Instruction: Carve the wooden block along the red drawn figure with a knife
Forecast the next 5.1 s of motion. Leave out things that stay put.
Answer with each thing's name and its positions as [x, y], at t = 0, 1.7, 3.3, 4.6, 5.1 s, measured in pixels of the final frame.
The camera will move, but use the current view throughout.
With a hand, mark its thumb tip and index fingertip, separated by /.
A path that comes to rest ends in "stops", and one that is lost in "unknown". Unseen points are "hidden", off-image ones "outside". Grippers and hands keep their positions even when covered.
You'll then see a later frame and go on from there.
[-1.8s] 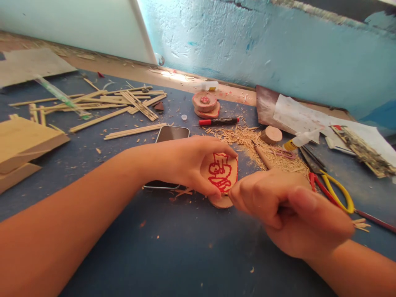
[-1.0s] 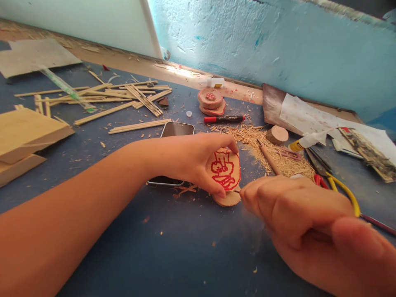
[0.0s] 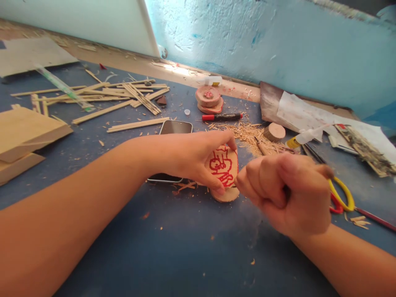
wooden-handled carving knife: [288, 177] [297, 171] [262, 157] [283, 156] [244, 185]
left hand: [220, 188]/[233, 155] [224, 195]/[235, 154] [224, 195]/[229, 160] [229, 195]/[231, 161] [227, 198]/[231, 149]
right hand: [276, 152]/[291, 205] [248, 161]/[281, 203] [274, 125]/[283, 160] [323, 116]/[286, 195] [316, 165]/[316, 227]

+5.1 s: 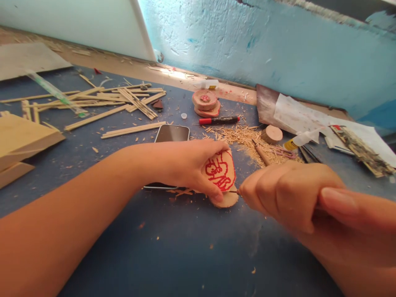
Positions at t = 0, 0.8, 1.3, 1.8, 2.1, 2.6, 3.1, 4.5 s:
wooden-handled carving knife: [241, 193] [231, 195] [232, 195] [228, 197] [229, 196] [238, 193] [234, 192] [265, 182]
left hand: [225, 204]/[228, 153] [225, 203]/[228, 156] [226, 204]/[229, 157] [224, 203]/[229, 158] [218, 201]/[229, 151] [224, 203]/[228, 152] [223, 202]/[227, 150] [215, 195]/[230, 153]

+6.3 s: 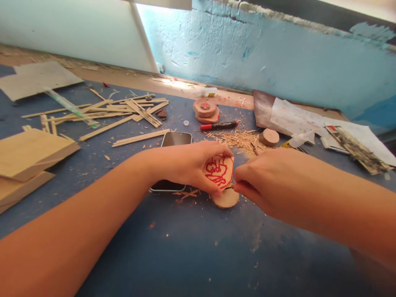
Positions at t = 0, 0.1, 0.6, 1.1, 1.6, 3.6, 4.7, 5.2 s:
wood slice with red drawn figure: [218, 172] [217, 171] [214, 143] [214, 133] [214, 132] [212, 149] [208, 178] [207, 179]
wooden-handled carving knife: [234, 186] [242, 183] [257, 168] [257, 157] [255, 161] [258, 151] [267, 171] [267, 174]
left hand: [220, 195]/[233, 158] [218, 196]/[232, 156] [226, 171]/[226, 124] [245, 152]/[212, 114] [246, 148]/[205, 117] [237, 121]/[213, 125] [232, 159]/[219, 162] [230, 160]/[218, 163]
right hand: [237, 187]/[257, 198] [240, 188]/[256, 199] [243, 175]/[253, 181] [256, 156]/[242, 160] [251, 151]/[225, 142] [252, 147]/[239, 137] [246, 179]/[260, 187] [245, 185]/[254, 195]

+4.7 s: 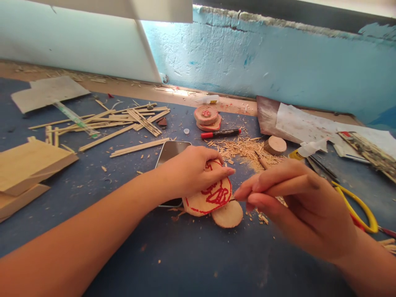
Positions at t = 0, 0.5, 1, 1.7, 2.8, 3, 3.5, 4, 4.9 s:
wooden-handled carving knife: [275, 190] [275, 195] [281, 211] [279, 194] [288, 210] [283, 195] [280, 192] [278, 184] [295, 188]
right hand: [251, 198]/[268, 211] [249, 208]/[260, 221] [252, 215]/[238, 223] [254, 209]/[238, 213] [255, 217]/[231, 218] [254, 210]/[242, 220] [253, 200]/[246, 214] [246, 193]/[247, 200] unknown

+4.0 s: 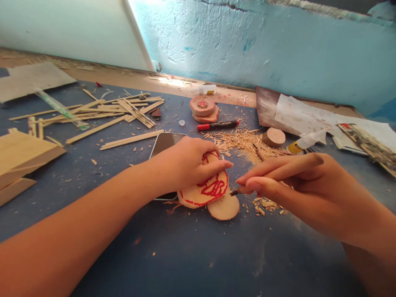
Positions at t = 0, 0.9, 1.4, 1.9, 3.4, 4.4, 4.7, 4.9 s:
wooden-handled carving knife: [277, 175] [296, 178] [293, 180] [290, 182] [274, 184] [285, 192] [288, 226] [279, 188]
left hand: [231, 165]/[214, 166] [234, 164]/[219, 165] [220, 166]/[216, 169] unknown

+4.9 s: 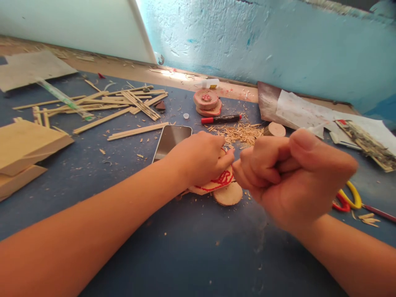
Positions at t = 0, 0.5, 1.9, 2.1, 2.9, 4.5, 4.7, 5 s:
wooden-handled carving knife: [283, 166] [246, 173] hidden [299, 216] [256, 179] hidden [294, 167] [281, 132]
right hand: [277, 133]/[282, 189] [309, 118]/[326, 176] [253, 153]/[286, 190] [224, 185]/[279, 209] [273, 142]/[326, 183] [255, 173]/[280, 202] [256, 157]/[293, 198] [252, 109]/[274, 144]

